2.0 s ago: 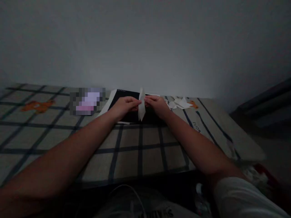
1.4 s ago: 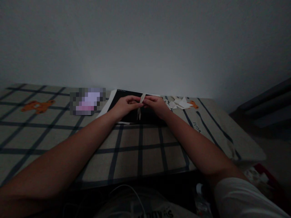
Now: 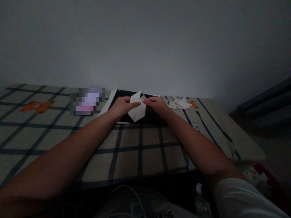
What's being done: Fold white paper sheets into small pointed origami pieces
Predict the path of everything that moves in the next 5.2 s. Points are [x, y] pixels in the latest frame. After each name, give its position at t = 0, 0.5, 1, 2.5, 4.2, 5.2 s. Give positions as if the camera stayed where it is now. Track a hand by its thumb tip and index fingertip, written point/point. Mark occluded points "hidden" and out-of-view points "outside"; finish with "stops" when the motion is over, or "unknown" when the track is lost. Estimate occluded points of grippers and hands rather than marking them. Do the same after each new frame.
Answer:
white origami pinwheel: [137, 107] [138, 108] [137, 113] [136, 114] [142, 110] [141, 110]
left hand: [141, 103]/[138, 103] [142, 105]/[139, 105] [142, 103]/[139, 104] [140, 102]/[137, 104] [142, 114]/[144, 109] [141, 115]/[143, 110]
right hand: [142, 101]/[144, 106] [142, 100]/[143, 104] [141, 103]/[141, 104] [140, 104]/[140, 105] [145, 108]/[142, 106] [144, 117]/[140, 106]

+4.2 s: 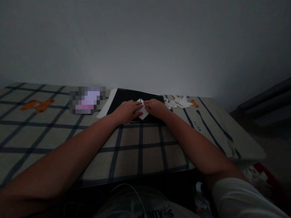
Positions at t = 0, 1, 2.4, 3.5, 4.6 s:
left hand: [142, 113]/[144, 108] [142, 114]/[143, 109] [143, 113]/[141, 110] [136, 107]/[136, 105] [137, 112]/[139, 107]
right hand: [145, 107]/[143, 105] [145, 116]/[141, 105] [146, 110]/[147, 112] [148, 107]/[142, 106] [145, 115]/[142, 109]

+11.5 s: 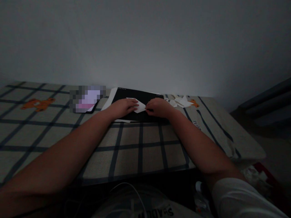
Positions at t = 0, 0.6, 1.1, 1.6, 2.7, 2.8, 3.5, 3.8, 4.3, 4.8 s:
right hand: [147, 111]/[146, 112] [145, 107]/[145, 108] [147, 104]/[149, 106] [147, 105]/[146, 103] [146, 110]/[146, 110] [147, 110]/[149, 111] [148, 110]/[150, 111] [145, 111]/[143, 110] [147, 110]/[149, 111] [148, 102]/[146, 100]

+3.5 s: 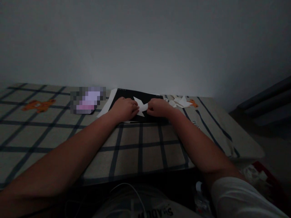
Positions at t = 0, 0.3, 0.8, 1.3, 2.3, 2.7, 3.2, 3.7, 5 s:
white origami pinwheel: [140, 107] [139, 107] [140, 107] [141, 107] [161, 98] [181, 93] [179, 98] hidden [182, 100]
left hand: [138, 110]/[137, 110] [138, 110]/[138, 109] [138, 110]/[137, 110] [138, 110]/[137, 110] [158, 101]/[157, 108] [170, 106]/[170, 105] [169, 112]/[170, 111] [164, 110]/[167, 109] [129, 122]/[129, 121]
right hand: [148, 110]/[150, 112] [145, 111]/[143, 111] [147, 111]/[148, 112] [148, 103]/[146, 101] [169, 104]/[170, 102] [187, 99]/[189, 97] [185, 100]/[186, 99] unknown

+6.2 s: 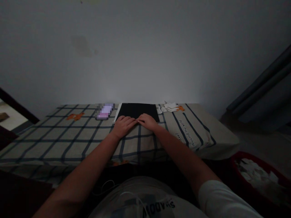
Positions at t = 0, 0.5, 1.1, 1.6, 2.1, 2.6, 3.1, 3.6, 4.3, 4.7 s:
white square paper sheet: hidden [133, 109] [140, 99] [139, 98] [136, 105] [137, 104] [137, 106] [136, 106] [138, 110] [137, 109]
left hand: [133, 124]/[138, 123] [123, 115]/[120, 106] [133, 115]/[132, 108] [135, 104]/[137, 101] [132, 104]/[131, 108] [130, 104]/[131, 107] [130, 106]/[130, 106] [133, 109]/[130, 102] [137, 113]/[132, 117] [135, 110]/[133, 110]
right hand: [137, 122]/[135, 122] [146, 109]/[146, 112] [150, 106]/[152, 107] [143, 101]/[142, 100] [146, 108]/[146, 109] [148, 108]/[148, 107] [148, 111]/[147, 109] [141, 118]/[140, 117] [143, 113]/[143, 115] [143, 118]/[144, 120]

